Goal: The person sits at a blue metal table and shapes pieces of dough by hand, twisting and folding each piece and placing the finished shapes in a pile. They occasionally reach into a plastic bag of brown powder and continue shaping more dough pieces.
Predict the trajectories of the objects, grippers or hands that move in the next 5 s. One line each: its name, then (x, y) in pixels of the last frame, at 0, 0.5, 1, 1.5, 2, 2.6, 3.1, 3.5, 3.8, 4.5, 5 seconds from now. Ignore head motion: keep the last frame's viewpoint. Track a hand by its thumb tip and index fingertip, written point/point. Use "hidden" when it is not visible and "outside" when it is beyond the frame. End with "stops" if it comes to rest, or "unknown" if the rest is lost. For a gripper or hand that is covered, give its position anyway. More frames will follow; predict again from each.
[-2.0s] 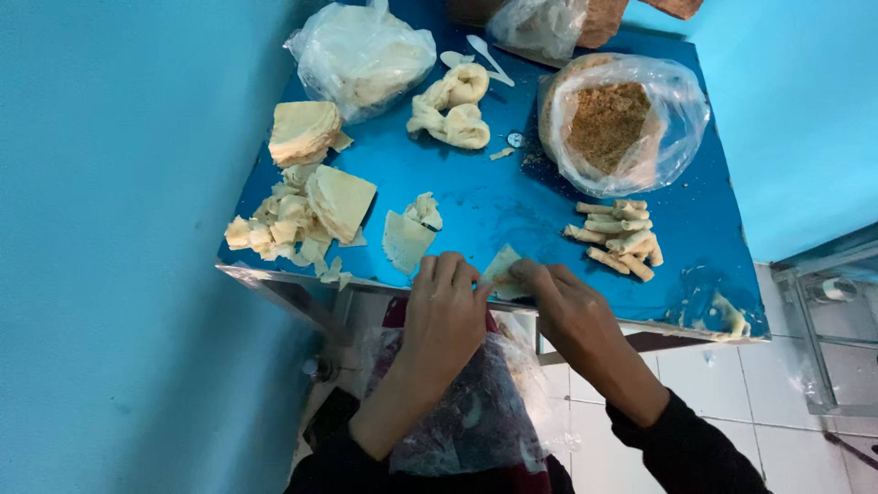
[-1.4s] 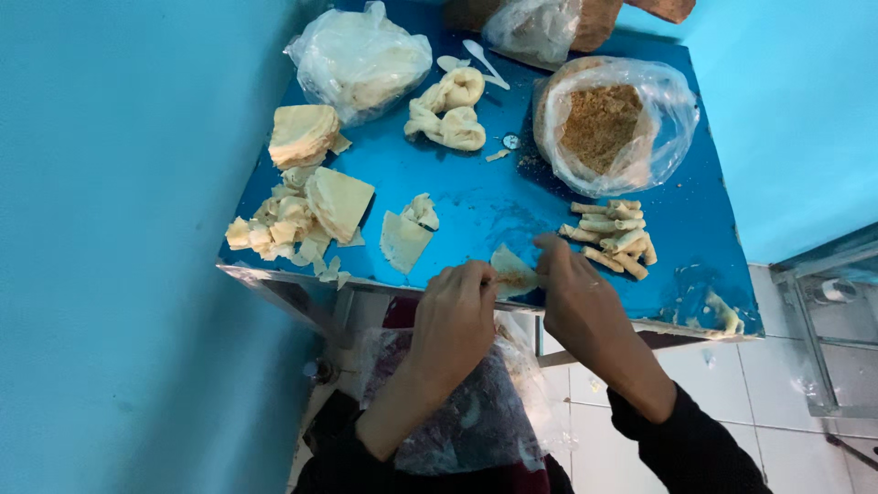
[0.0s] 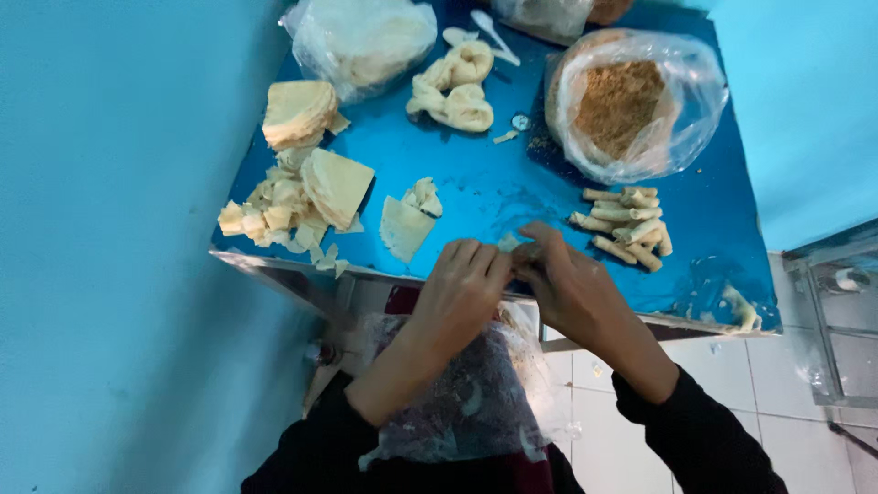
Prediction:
thin dough wrapper, rolled with filling: (512, 255) (505, 257) (510, 269) (507, 249) (595, 255) (604, 267) stops
thin dough wrapper, rolled with filling: (405, 229) (405, 229) (405, 229) (405, 229) (406, 228) (464, 242) (516, 240) (522, 256) (519, 262) (514, 257) (511, 255)
left hand: (497, 278)/(497, 267) (500, 247)/(497, 242) (486, 283)/(492, 272) (520, 268)/(493, 214) (393, 228)/(384, 224) (459, 246)/(452, 241) (505, 282)/(498, 257) (516, 301)/(511, 268) (503, 299)/(503, 271) (496, 292)/(501, 269) (493, 289)/(492, 266)
right hand: (524, 271)/(525, 234) (522, 258)/(512, 203) (526, 275)/(524, 226) (535, 287)/(521, 234) (611, 269)/(607, 230) (481, 237)/(514, 169) (735, 342)/(717, 290) (697, 318)/(655, 284) (550, 264)/(506, 235) (641, 173)/(612, 154) (577, 104)/(594, 77)

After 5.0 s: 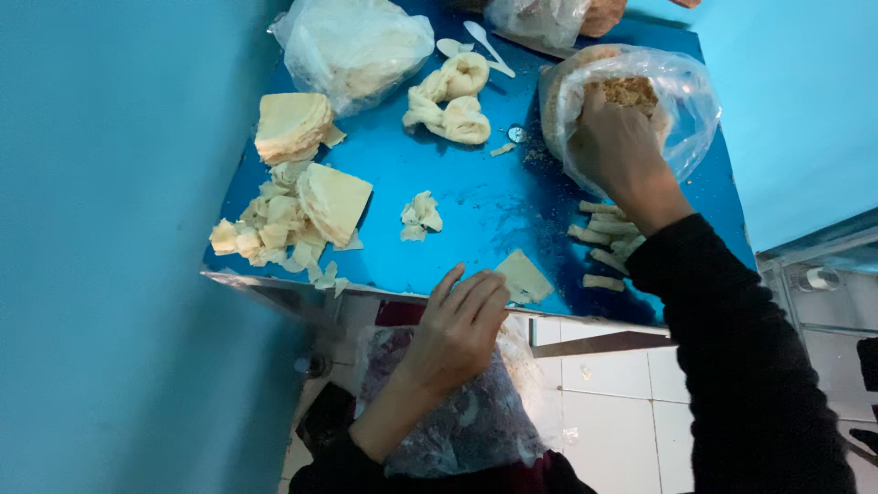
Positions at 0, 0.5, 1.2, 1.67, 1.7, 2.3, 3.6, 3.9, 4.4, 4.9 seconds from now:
thin dough wrapper, rolled with filling: (523, 279) (524, 282) (525, 283) (530, 282) (529, 281) (525, 273) (523, 271) (522, 286) (518, 271) (603, 259)
left hand: (504, 313)/(503, 290) (497, 289)/(487, 283) (495, 289)/(492, 284) (505, 309)/(520, 289) (505, 313)/(524, 290) (506, 285)/(517, 276) (503, 278)/(510, 270) (501, 286)/(503, 288) (533, 294)/(511, 244) (332, 238)/(318, 205)
right hand: (577, 125)/(594, 100) (533, 256)/(540, 243) (552, 286)/(560, 267) (567, 293)/(558, 263) (568, 294)/(557, 263) (536, 308)/(540, 275) (540, 280)/(539, 234) (540, 290)/(539, 241) (548, 315)/(536, 263) (632, 273)/(620, 223)

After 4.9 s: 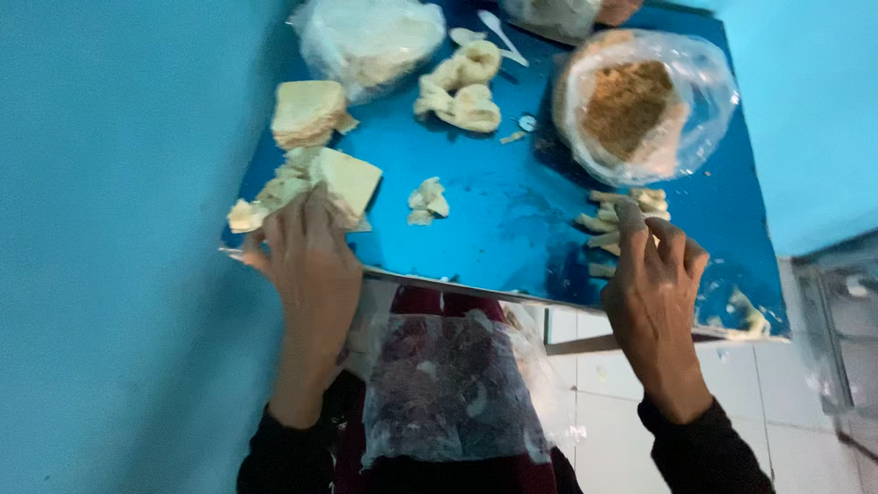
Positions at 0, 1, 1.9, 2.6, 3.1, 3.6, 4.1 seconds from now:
thin dough wrapper, rolled with filling: (608, 244) (589, 248) stops
thin dough wrapper, rolled with filling: hidden (462, 217) (517, 277) (605, 273) (507, 251) (512, 263) (511, 254)
thin dough wrapper, rolled with filling: hidden (466, 216) (515, 276) (419, 261) (333, 194) stops
left hand: (334, 216)/(321, 183) (434, 246)/(444, 227) (507, 297)/(509, 285) (388, 255)/(384, 244) (451, 265)/(457, 240) (488, 296)/(486, 276) (494, 290)/(493, 265)
right hand: (637, 259)/(624, 206) (489, 242)/(515, 195) (523, 305)/(565, 264) (633, 272)/(655, 262) (614, 279)/(610, 248) (764, 372)/(733, 316) (610, 278)/(554, 242)

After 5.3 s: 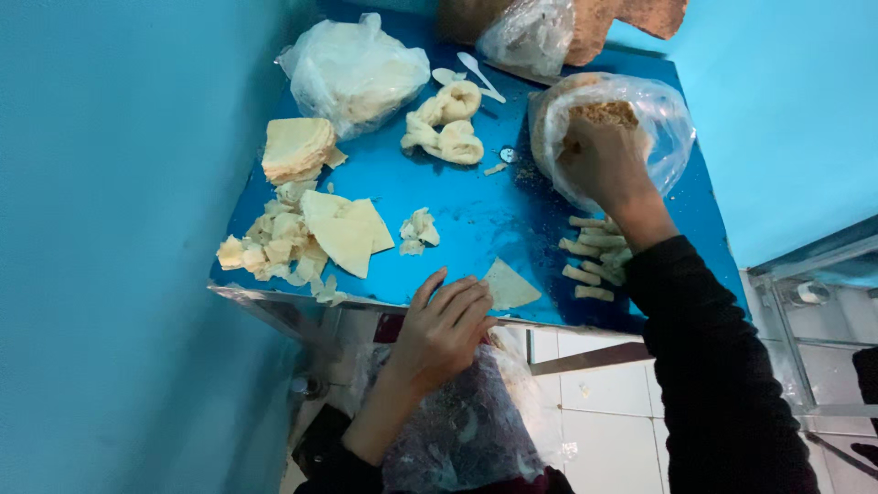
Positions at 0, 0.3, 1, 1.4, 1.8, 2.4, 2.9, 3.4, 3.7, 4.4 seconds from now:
left hand: (493, 321)/(489, 300) (481, 313)/(471, 294) (478, 293)/(467, 293) (488, 297)/(481, 295) (488, 313)/(508, 293) (491, 302)/(502, 296) (490, 283)/(496, 283) (490, 287)/(496, 287) (489, 270)/(491, 272) (483, 315)/(482, 309)
right hand: (563, 148)/(567, 140) (565, 150)/(581, 125) (529, 302)/(511, 286) (533, 288)/(535, 273) (547, 290)/(536, 262) (524, 307)/(522, 277) (513, 283)/(505, 242) (524, 288)/(520, 260) (519, 283)/(512, 243) (529, 304)/(523, 273)

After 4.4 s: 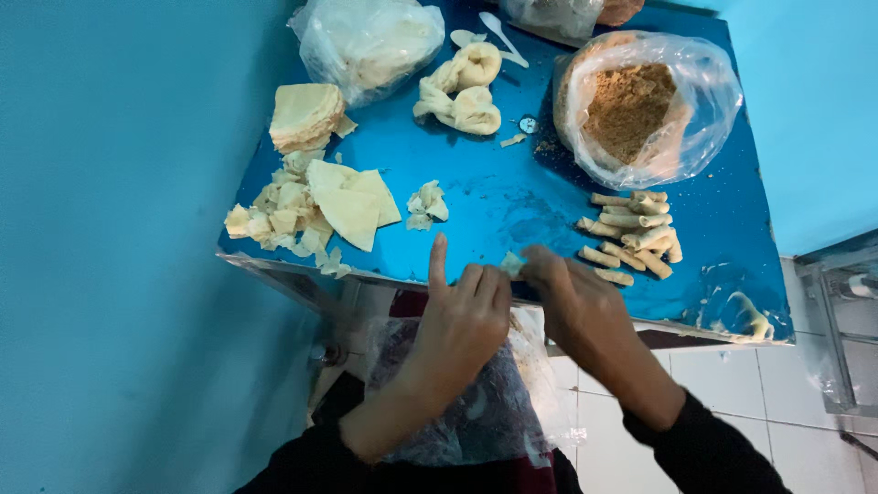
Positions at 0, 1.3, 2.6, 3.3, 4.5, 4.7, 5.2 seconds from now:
thin dough wrapper, rolled with filling: (516, 272) (593, 244) stops
thin dough wrapper, rolled with filling: (346, 207) (338, 201) (494, 275) (499, 276) (513, 262) (515, 261) (510, 248)
flat triangular dough wrapper: hidden (341, 201) (493, 274) (499, 275) (367, 236) stops
left hand: (490, 295)/(490, 288) (315, 216)/(309, 185) (487, 273)/(485, 243) (476, 277)/(477, 252) (492, 311)/(494, 293) (491, 310)/(498, 290) (486, 293)/(500, 276)
right hand: (540, 286)/(533, 252) (363, 205)/(360, 154) (517, 285)/(529, 240) (533, 266)/(551, 237) (793, 393)/(762, 333) (773, 371)/(752, 314) (567, 264)/(517, 232)

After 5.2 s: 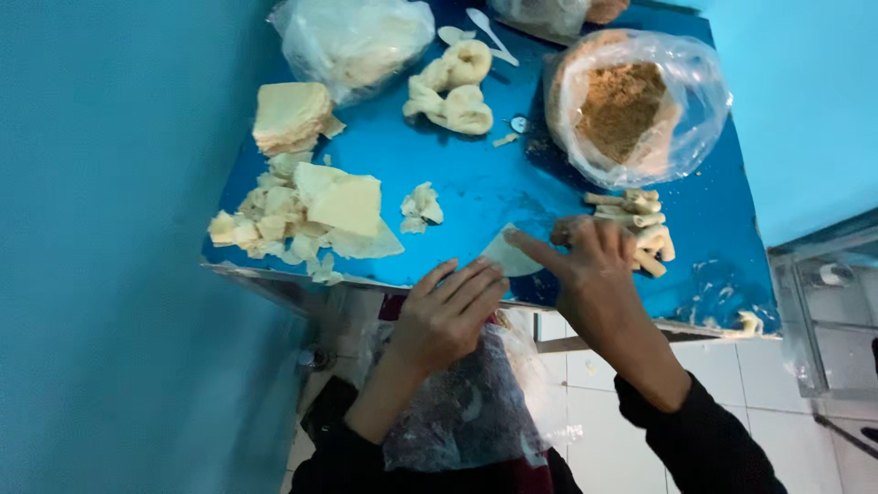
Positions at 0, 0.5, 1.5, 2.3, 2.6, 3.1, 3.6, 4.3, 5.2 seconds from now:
left hand: (487, 299)/(501, 282) (491, 297)/(499, 278) (476, 281)/(471, 259) (482, 262)/(474, 263) (498, 263)/(490, 260) (491, 280)/(504, 263) (491, 252)/(496, 245) (502, 236)/(498, 234) (506, 285)/(496, 242)
right hand: (568, 268)/(518, 237) (558, 277)/(522, 255) (611, 103)/(629, 58) (536, 264)/(533, 247) (549, 257)/(552, 235) (543, 265)/(536, 227) (520, 253)/(514, 218) (525, 241)/(523, 192) (548, 283)/(531, 244)

